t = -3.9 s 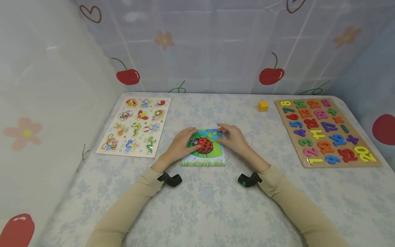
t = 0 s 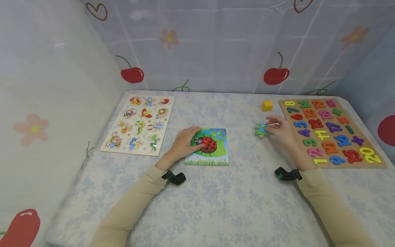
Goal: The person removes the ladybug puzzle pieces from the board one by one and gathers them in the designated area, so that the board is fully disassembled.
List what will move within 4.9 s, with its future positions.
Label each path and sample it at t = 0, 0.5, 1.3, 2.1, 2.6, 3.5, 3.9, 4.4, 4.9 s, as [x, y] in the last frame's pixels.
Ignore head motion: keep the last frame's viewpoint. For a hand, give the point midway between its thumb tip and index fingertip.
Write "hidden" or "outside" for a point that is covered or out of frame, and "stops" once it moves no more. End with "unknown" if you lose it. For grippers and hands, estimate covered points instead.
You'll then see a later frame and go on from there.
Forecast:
blue and green corner jigsaw piece: [261, 130] [268, 133] stops
blue, green and red edge jigsaw piece: [208, 134] [208, 134] [208, 134] [208, 134] [207, 133] [215, 130] [245, 128] [248, 131] [248, 131]
right hand: [266, 123] [274, 127] [228, 126] [215, 133] [214, 132] [225, 125] [254, 123] [258, 124] [215, 129]

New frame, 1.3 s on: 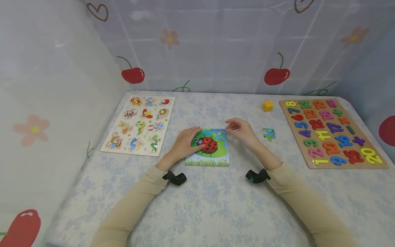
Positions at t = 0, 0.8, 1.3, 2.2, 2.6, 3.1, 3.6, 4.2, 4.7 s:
blue, green and red edge jigsaw piece: [209, 134] [209, 134] [208, 134] [215, 130] [245, 128] [249, 131] stops
right hand: [229, 126] [215, 134] [215, 132] [226, 125] [254, 124] [259, 125] [216, 129] [200, 132] [199, 130]

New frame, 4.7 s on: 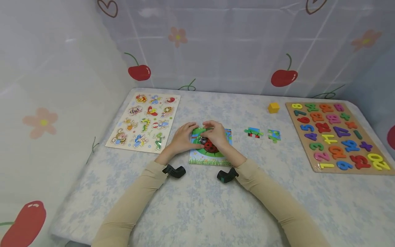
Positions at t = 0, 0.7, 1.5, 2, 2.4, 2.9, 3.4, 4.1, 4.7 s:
green corner jigsaw piece: [199, 132] [238, 129] stops
right hand: [204, 129] [242, 123] [238, 130] [229, 143] [228, 145] [227, 145] [230, 141] stops

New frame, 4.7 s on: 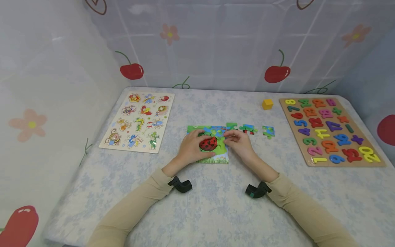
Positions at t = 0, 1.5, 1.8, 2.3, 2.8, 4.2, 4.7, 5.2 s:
green edge jigsaw piece with red tab: [220, 141] [273, 147] stops
red black-spotted jigsaw piece: [207, 143] [207, 143] [207, 143] [207, 143] [206, 142] [232, 138] [253, 145] [252, 146]
left hand: [215, 146] [213, 144] [205, 138] [203, 144] stops
right hand: [225, 138] [280, 142] [280, 140] [232, 138] [210, 141] [236, 133] [259, 138] [255, 137]

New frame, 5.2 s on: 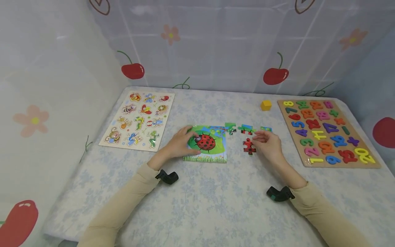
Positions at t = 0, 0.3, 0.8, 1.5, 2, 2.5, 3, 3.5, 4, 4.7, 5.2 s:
green edge jigsaw piece with ladybug face: [193, 143] [193, 143] [193, 142] [193, 141] [193, 140] [214, 134] [234, 141] stops
green and white grass corner jigsaw piece: [220, 155] [220, 155] [220, 155] [220, 155] [220, 155] [220, 155] [220, 155] [220, 155] [220, 155] [218, 155] [238, 152]
right hand: [254, 137] [231, 137] [200, 139] [199, 140] [200, 138] [221, 128] [241, 137] [235, 141] [220, 153] [219, 153] [244, 148]

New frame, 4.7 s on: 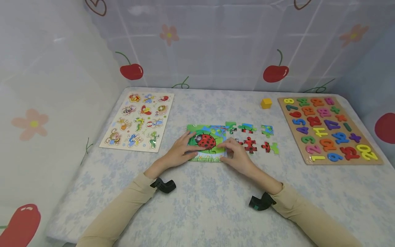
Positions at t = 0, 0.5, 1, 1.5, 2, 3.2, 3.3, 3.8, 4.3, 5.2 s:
green and white grass corner jigsaw piece: [219, 154] [239, 151] [276, 165] stops
green and white grass edge jigsaw piece: [206, 156] [206, 156] [206, 156] [206, 156] [206, 156] [205, 155] [204, 154] [218, 149] [251, 165] [254, 163]
right hand: [220, 153] [244, 147] [280, 160] [272, 155] [220, 149] [207, 152] [207, 152] [224, 146] [257, 159] [209, 151]

